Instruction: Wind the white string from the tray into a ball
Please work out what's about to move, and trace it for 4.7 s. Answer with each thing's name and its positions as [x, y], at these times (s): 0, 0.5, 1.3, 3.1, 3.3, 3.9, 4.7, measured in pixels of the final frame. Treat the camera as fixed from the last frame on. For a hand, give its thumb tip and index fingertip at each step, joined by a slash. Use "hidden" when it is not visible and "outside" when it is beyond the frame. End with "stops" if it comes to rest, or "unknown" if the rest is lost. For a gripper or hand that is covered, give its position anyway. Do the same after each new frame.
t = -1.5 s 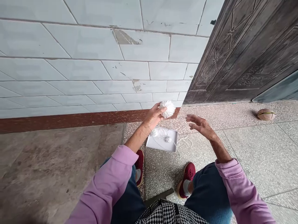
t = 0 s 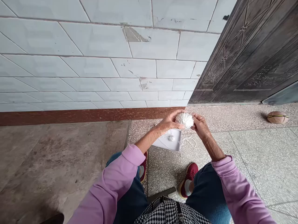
large ball of white string: [185, 121] [186, 116] [180, 114] hidden [111, 94] [138, 96] [173, 107]
left hand: [185, 128]/[186, 113] [186, 114]/[186, 110] [178, 106]/[181, 111] unknown
right hand: [189, 115]/[189, 117] [183, 123]/[188, 126] [181, 125]/[179, 128] [242, 147]/[242, 151] [260, 156]/[261, 161] unknown

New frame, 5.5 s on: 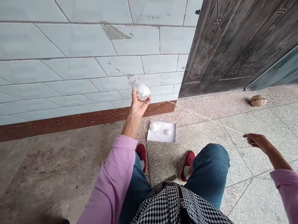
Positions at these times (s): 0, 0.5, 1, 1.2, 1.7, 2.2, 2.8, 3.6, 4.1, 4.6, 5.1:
large ball of white string: [142, 93] [171, 107] [158, 104] [153, 106] [160, 116] [165, 117] [81, 109] [106, 105] [132, 98] [129, 98] [174, 120]
left hand: [134, 87]/[140, 88] [169, 102]/[173, 103] [155, 99]/[159, 101] [154, 100]/[155, 103] [166, 119]/[162, 113] [160, 114]/[169, 113] [50, 105]/[76, 104] [85, 101]/[104, 98] [116, 91]/[134, 91] [113, 92]/[130, 88] [173, 118]/[181, 113]
right hand: [242, 131]/[245, 138] [173, 112]/[170, 107] [160, 114]/[163, 120] [154, 123]/[159, 129] [162, 123]/[166, 128] [170, 109]/[176, 115] [177, 111]/[176, 113] [205, 120]/[207, 120] [153, 119]/[154, 113] [174, 109]/[176, 110] [180, 105]/[181, 108]

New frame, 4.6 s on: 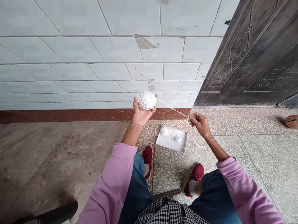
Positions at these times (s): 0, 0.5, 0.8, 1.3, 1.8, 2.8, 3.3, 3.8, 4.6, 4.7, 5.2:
large ball of white string: [147, 101] [188, 130] [191, 123] [188, 118] [187, 123] [193, 135] [194, 134] [195, 136] [192, 138] [194, 138] [193, 132]
left hand: [135, 95]/[149, 92] [187, 128]/[196, 123] [196, 131]/[194, 115] [188, 124]/[193, 112] [183, 127]/[192, 122] [193, 142]/[199, 130] [198, 144]/[199, 127] [199, 147]/[200, 129] [188, 136]/[201, 130] [192, 138]/[199, 135] [192, 132]/[199, 127]
right hand: [189, 117]/[191, 119] [196, 115]/[196, 117] [201, 116]/[201, 120] [200, 119]/[200, 122] [217, 121]/[213, 127] [214, 126]/[218, 130] [218, 130]/[215, 127] [200, 127]/[200, 129] [203, 128]/[204, 131] [201, 130]/[202, 133] [204, 134]/[205, 139]

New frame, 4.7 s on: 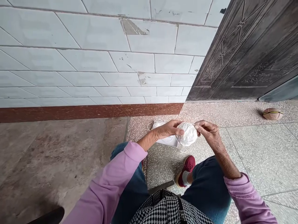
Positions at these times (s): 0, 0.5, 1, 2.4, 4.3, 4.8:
large ball of white string: [187, 134] [186, 127] [185, 128] [109, 194] hidden hidden
left hand: [186, 134]/[191, 130] [184, 127]/[191, 122] [181, 134]/[191, 127] [89, 197]/[118, 169] unknown
right hand: [194, 125]/[194, 128] [197, 130]/[197, 134] [193, 131]/[193, 134] [213, 145]/[206, 139] [185, 121]/[187, 124] [196, 122]/[197, 125]

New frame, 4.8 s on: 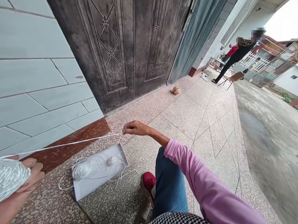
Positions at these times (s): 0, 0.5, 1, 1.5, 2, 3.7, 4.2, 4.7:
large ball of white string: hidden hidden [81, 149] outside outside [94, 165] [55, 169] [90, 159]
right hand: [122, 132]/[125, 134] [131, 120]/[131, 123] [112, 171]/[122, 168] [137, 144]/[138, 145] [126, 138]/[132, 136] [124, 138]/[132, 137] unknown

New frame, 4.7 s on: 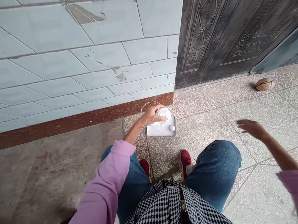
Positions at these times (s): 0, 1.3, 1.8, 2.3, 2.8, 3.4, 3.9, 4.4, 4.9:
large ball of white string: [163, 115] [168, 104] [166, 108] [173, 110] [165, 105] [168, 107] [163, 107] [165, 108] [168, 114]
left hand: [167, 119]/[166, 110] [164, 97]/[168, 98] [170, 105]/[168, 104] [173, 109]/[173, 106] [168, 108]/[161, 99] [166, 113]/[168, 101] [166, 113]/[164, 102] [163, 111]/[167, 103] [170, 118]/[170, 111]
right hand: [222, 117]/[224, 119] [172, 112]/[170, 106] [171, 106]/[174, 112] [174, 101]/[179, 108] [167, 117]/[170, 123] [171, 109]/[175, 114] [169, 108]/[172, 114] [170, 108]/[175, 115] [173, 105]/[177, 111]

